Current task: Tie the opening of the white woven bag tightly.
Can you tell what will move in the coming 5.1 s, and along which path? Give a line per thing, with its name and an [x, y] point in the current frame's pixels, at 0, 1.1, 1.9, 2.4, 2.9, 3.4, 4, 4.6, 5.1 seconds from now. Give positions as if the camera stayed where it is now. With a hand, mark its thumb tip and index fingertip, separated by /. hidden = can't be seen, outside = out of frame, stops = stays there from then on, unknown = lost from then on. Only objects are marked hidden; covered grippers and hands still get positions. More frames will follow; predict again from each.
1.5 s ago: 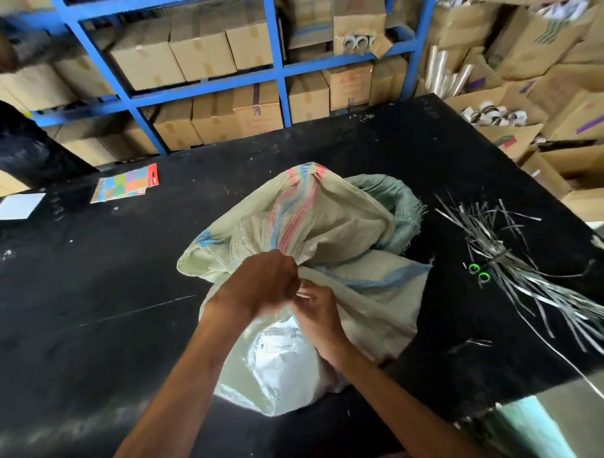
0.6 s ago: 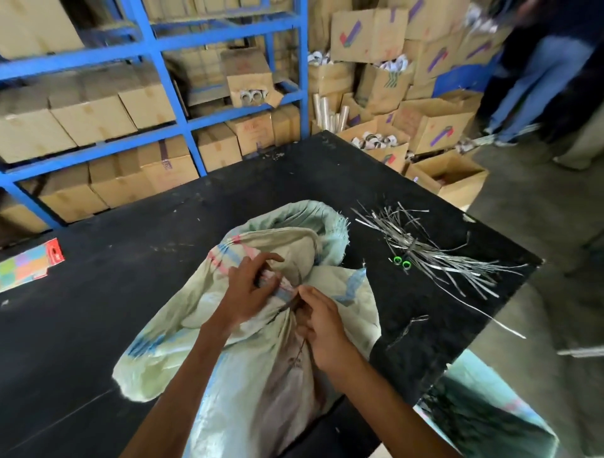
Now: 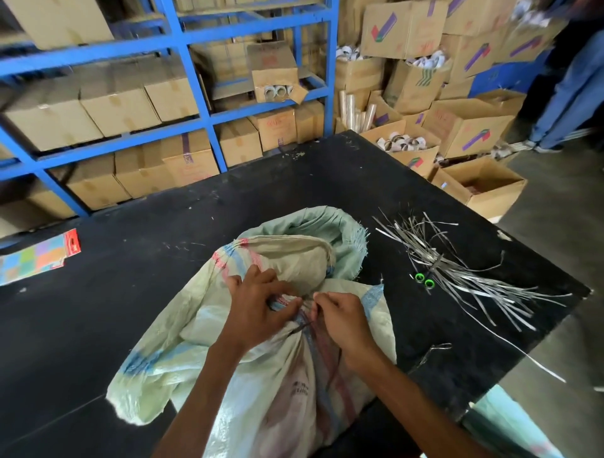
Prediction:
white woven bag with red and blue stripes: [264, 345] [261, 363] [262, 363] [262, 358] [262, 358] [265, 358] [268, 351] [267, 344] [270, 339]
thin dark tying strip: [307, 319] [314, 341] [315, 323] [319, 328] [315, 328] [323, 330] [334, 327] [336, 331] [336, 333]
left hand: [299, 300]/[293, 296] [306, 323]/[306, 297] [312, 330]/[308, 331] [323, 337]/[316, 337] [323, 340]/[320, 337] [320, 313]/[320, 308] [325, 319]/[322, 319] [329, 325]/[326, 332] [328, 321]/[328, 325]
right hand: [316, 293]/[313, 318] [324, 301]/[335, 316] [339, 324]/[329, 328] [321, 317]/[317, 320] [319, 324]/[315, 324] [334, 310]/[329, 319] [342, 305]/[338, 319] [339, 316]/[342, 319] [340, 320]/[340, 310]

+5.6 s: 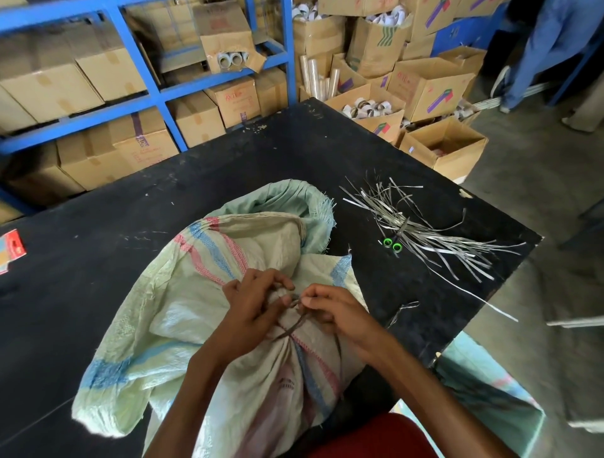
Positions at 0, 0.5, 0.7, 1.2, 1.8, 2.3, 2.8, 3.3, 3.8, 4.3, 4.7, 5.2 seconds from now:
white woven bag with red and blue stripes: [236, 326] [232, 331] [234, 328] [230, 345] [216, 344] [220, 343] [222, 340] [222, 342] [218, 342] [218, 343] [216, 344] [224, 343]
thin dark tying strip: [296, 312] [286, 317] [275, 312] [256, 321] [238, 319] [241, 315] [245, 317] [246, 312] [242, 314] [241, 316] [238, 316] [261, 313]
left hand: [288, 293]/[292, 289] [285, 291]/[288, 292] [253, 291]/[250, 295] [209, 297]/[207, 310] [215, 315]/[210, 340] [231, 311]/[232, 330] [204, 295]/[218, 311] [203, 288]/[207, 304] [218, 302]/[228, 313] [214, 305]/[222, 321] [225, 310]/[230, 327] [237, 281]/[250, 290]
right hand: [302, 301]/[301, 302] [293, 295]/[286, 295] [294, 303]/[293, 308] [285, 312]/[283, 317] [257, 292]/[249, 296] [251, 308]/[241, 300] [286, 297]/[280, 306] [292, 303]/[285, 309] [258, 291]/[252, 285] [254, 303]/[249, 290] [245, 310]/[241, 300] [272, 299]/[265, 301]

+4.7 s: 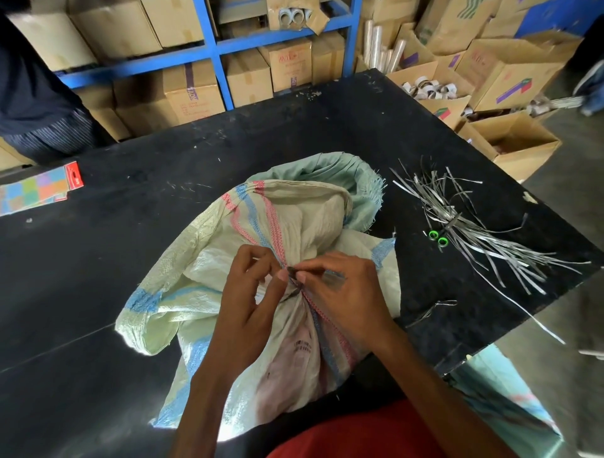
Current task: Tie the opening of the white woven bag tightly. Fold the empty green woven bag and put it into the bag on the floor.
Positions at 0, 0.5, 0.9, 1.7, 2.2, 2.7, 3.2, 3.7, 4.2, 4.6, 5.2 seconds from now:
white woven bag with red and blue stripes: [269, 300] [278, 300] [278, 299] [283, 300] [284, 302] [281, 311] [278, 315] outside outside outside [39, 375]
thin dark tying strip: [293, 278] [315, 280] [329, 275] [325, 278] [321, 276] [306, 288] [290, 279] [82, 287] outside outside outside
left hand: [284, 269]/[287, 286] [296, 243]/[307, 255] [328, 283]/[329, 276] [319, 265]/[325, 266] [309, 262]/[312, 264] [281, 282]/[273, 275] [231, 318]/[234, 307] outside outside outside [222, 249]/[213, 241]
right hand: [299, 273]/[296, 262] [326, 267]/[318, 268] [339, 267]/[332, 266] [341, 269]/[346, 281] [334, 274]/[341, 282] [327, 303]/[332, 286] [308, 282]/[294, 257] [132, 298]/[117, 266] outside [16, 406]/[27, 373] [315, 208]/[321, 189]

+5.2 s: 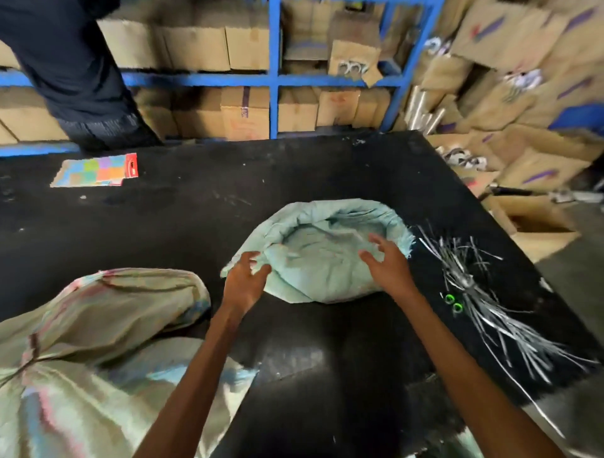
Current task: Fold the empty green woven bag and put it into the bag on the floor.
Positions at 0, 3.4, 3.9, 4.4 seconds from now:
green woven bag: [321, 249] hidden [496, 232] outside

